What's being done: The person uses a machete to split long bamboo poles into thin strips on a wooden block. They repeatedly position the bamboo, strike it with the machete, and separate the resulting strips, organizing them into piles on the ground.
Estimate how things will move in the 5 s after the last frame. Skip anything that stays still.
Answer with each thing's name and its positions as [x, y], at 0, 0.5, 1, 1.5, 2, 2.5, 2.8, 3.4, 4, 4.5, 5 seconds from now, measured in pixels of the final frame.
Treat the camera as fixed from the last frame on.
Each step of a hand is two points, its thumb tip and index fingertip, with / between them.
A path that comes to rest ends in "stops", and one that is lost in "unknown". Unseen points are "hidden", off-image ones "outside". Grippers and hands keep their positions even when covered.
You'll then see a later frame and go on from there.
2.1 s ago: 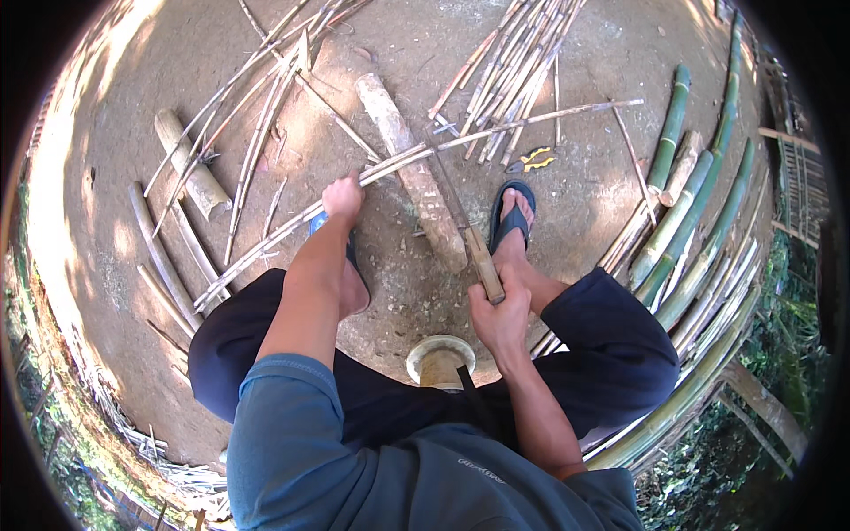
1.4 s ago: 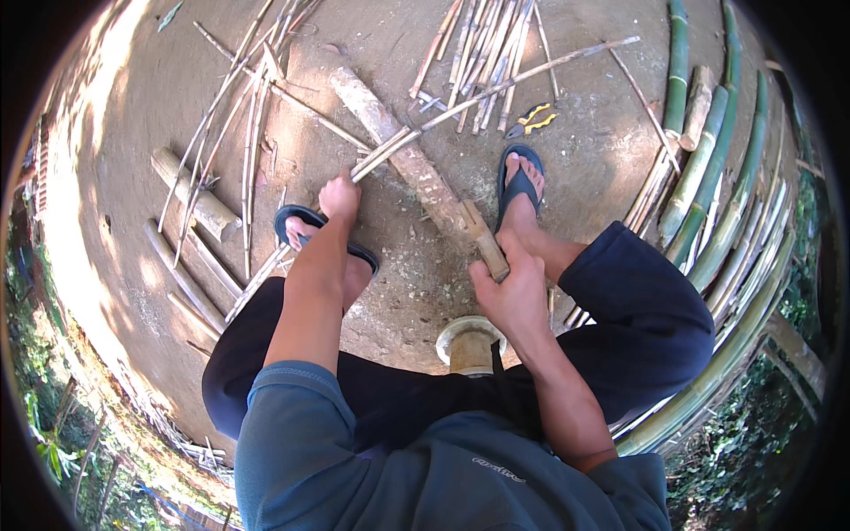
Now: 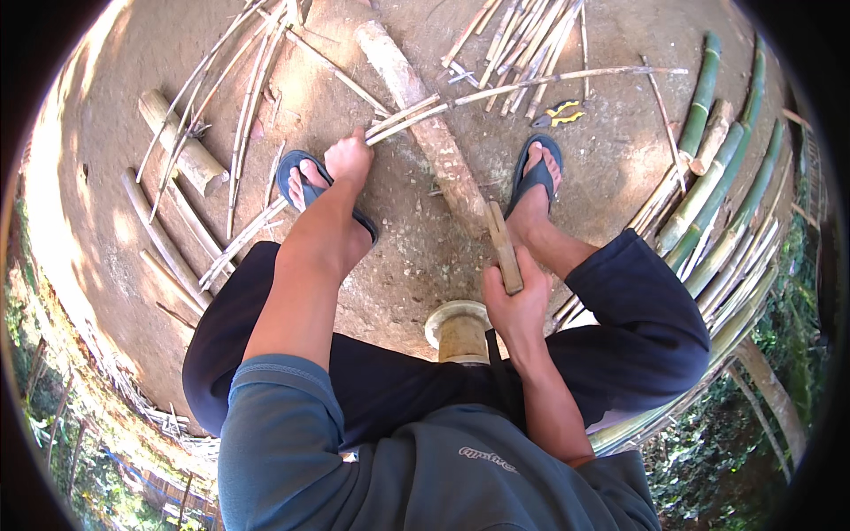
hand saw with wooden handle: [490, 206] [488, 202] [475, 154] [481, 173] [484, 183] [476, 157] [484, 175] [467, 155] [456, 148] [468, 156] [472, 174]
shorter thin bamboo stick: [305, 185] [307, 181] [312, 176] [310, 180] [308, 177] [312, 175] [310, 177] [312, 167] [303, 147] stops
left hand: [365, 146]/[360, 140] [363, 144]/[360, 139] [368, 148]/[364, 139] [366, 147]/[363, 135] [366, 147]/[359, 138] [369, 146]/[362, 137] [366, 146]/[360, 138] [367, 137]/[369, 122] [388, 120]/[378, 132] [412, 106]/[404, 125] [413, 105]/[407, 125]
right hand: [493, 260]/[503, 261] [491, 254]/[496, 253] [488, 224]/[490, 225] [493, 231]/[493, 231] [495, 232]/[496, 230] [490, 213]/[491, 216] [497, 224]/[498, 227] [477, 200]/[481, 204] [466, 196]/[472, 202] [476, 204]/[480, 209] [478, 224]/[481, 227]

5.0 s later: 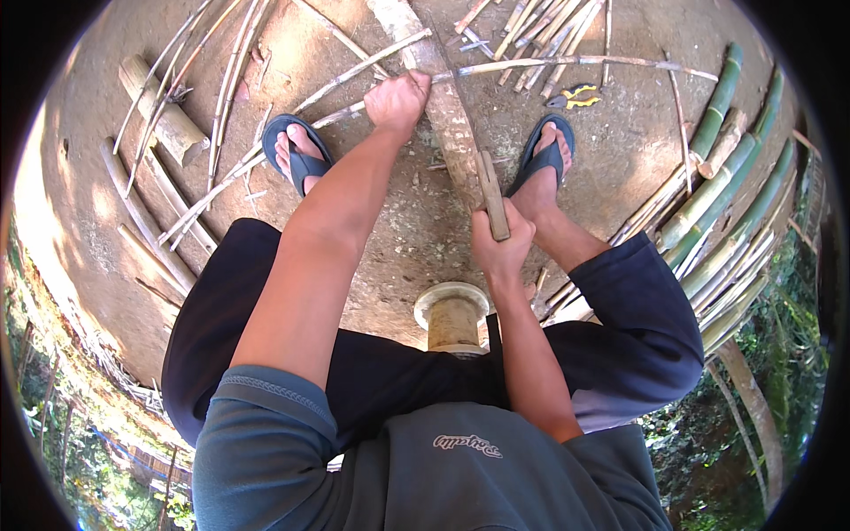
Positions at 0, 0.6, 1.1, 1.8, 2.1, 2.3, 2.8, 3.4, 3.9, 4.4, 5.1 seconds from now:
hand saw with wooden handle: [481, 153] [481, 160] [476, 130] [479, 141] [489, 197] [478, 125] [474, 121] [475, 120] [475, 126] [477, 109] [473, 111]
left hand: [417, 72]/[408, 92] [418, 73]/[409, 95] [422, 70]/[411, 91] [419, 70]/[409, 90] [416, 73]/[406, 93] [422, 67]/[410, 84] [428, 82]/[408, 74] [433, 69]/[407, 93] stops
right hand: [484, 207]/[486, 211] [483, 212]/[485, 217] [478, 193]/[480, 195] [483, 205]/[486, 207] [487, 234]/[490, 234] [484, 182]/[486, 187] [480, 173]/[484, 178] [486, 177]/[488, 179] [486, 179]/[486, 179] [488, 171]/[488, 175] [487, 170]/[487, 176]

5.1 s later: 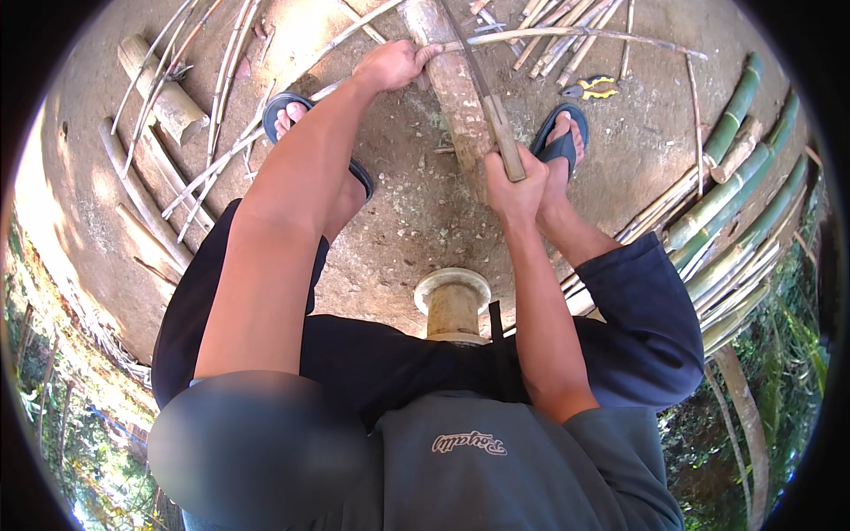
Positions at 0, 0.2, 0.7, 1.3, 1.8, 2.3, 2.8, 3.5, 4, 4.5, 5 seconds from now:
hand saw with wooden handle: [485, 96] [495, 144] [489, 116] [536, 121] [667, 155] [656, 140] stops
long thin bamboo stick: [401, 58] [397, 62] [399, 57] [396, 64] [409, 37] outside hidden [718, 56] [319, 35] outside outside
thin bamboo offcut: hidden hidden hidden hidden hidden hidden [811, 215] [660, 218] hidden hidden hidden
left hand: [443, 50]/[417, 79] [440, 51]/[411, 80] [440, 50]/[413, 74] [440, 57]/[415, 71] [436, 37]/[406, 39] outside [689, 77]/outside [595, 227]/[590, 183] [468, 127]/[455, 122] [604, 78]/[620, 69] [281, 101]/[270, 65]
right hand: [496, 158]/[496, 164] [499, 189]/[500, 194] [497, 183]/[497, 186] [534, 180]/[531, 177] [627, 150]/[647, 166] [746, 75]/[758, 66] unknown

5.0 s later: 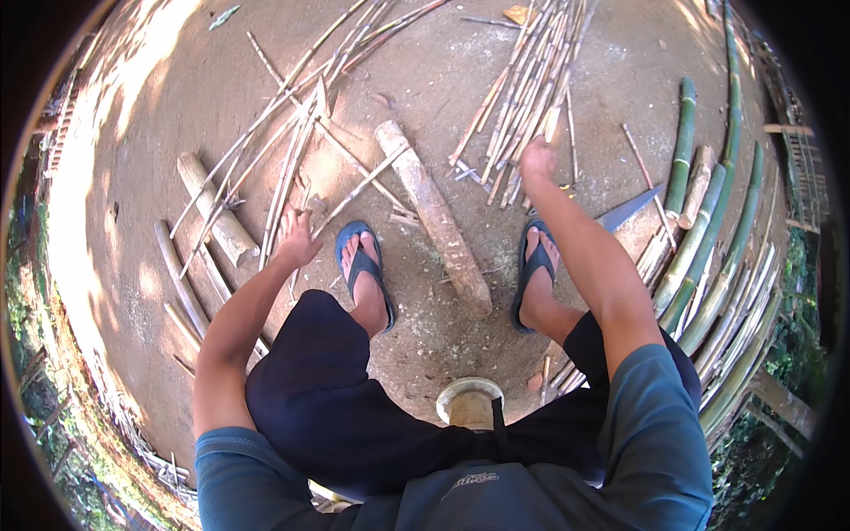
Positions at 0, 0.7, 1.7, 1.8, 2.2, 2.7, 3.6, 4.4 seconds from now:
long thin bamboo stick: [563, 80] [524, 63] [500, 52] [503, 45] [525, 50] [504, 68] [402, 175] [274, 269]
shorter thin bamboo stick: [323, 223] [317, 217] [319, 137] [318, 132] [343, 135] [321, 164] stops
thin tan bamboo cane: [292, 146] [292, 146] [305, 150] [302, 143] [324, 147] [238, 124] [429, 145] [259, 313]
left hand: [322, 241]/[313, 210] [311, 233]/[306, 234] [286, 230]/[278, 229] [286, 235]/[280, 236] [311, 255]/[305, 258] [238, 100]/[254, 100] [350, 114]/[444, 114] [93, 160]/[111, 111]
right hand: [542, 139]/[536, 148] [517, 149]/[541, 152] [551, 180]/[544, 211] [549, 176]/[542, 208] [554, 185]/[541, 215] [511, 146]/[490, 130] [537, 386]/[533, 322] [539, 388]/[531, 350]

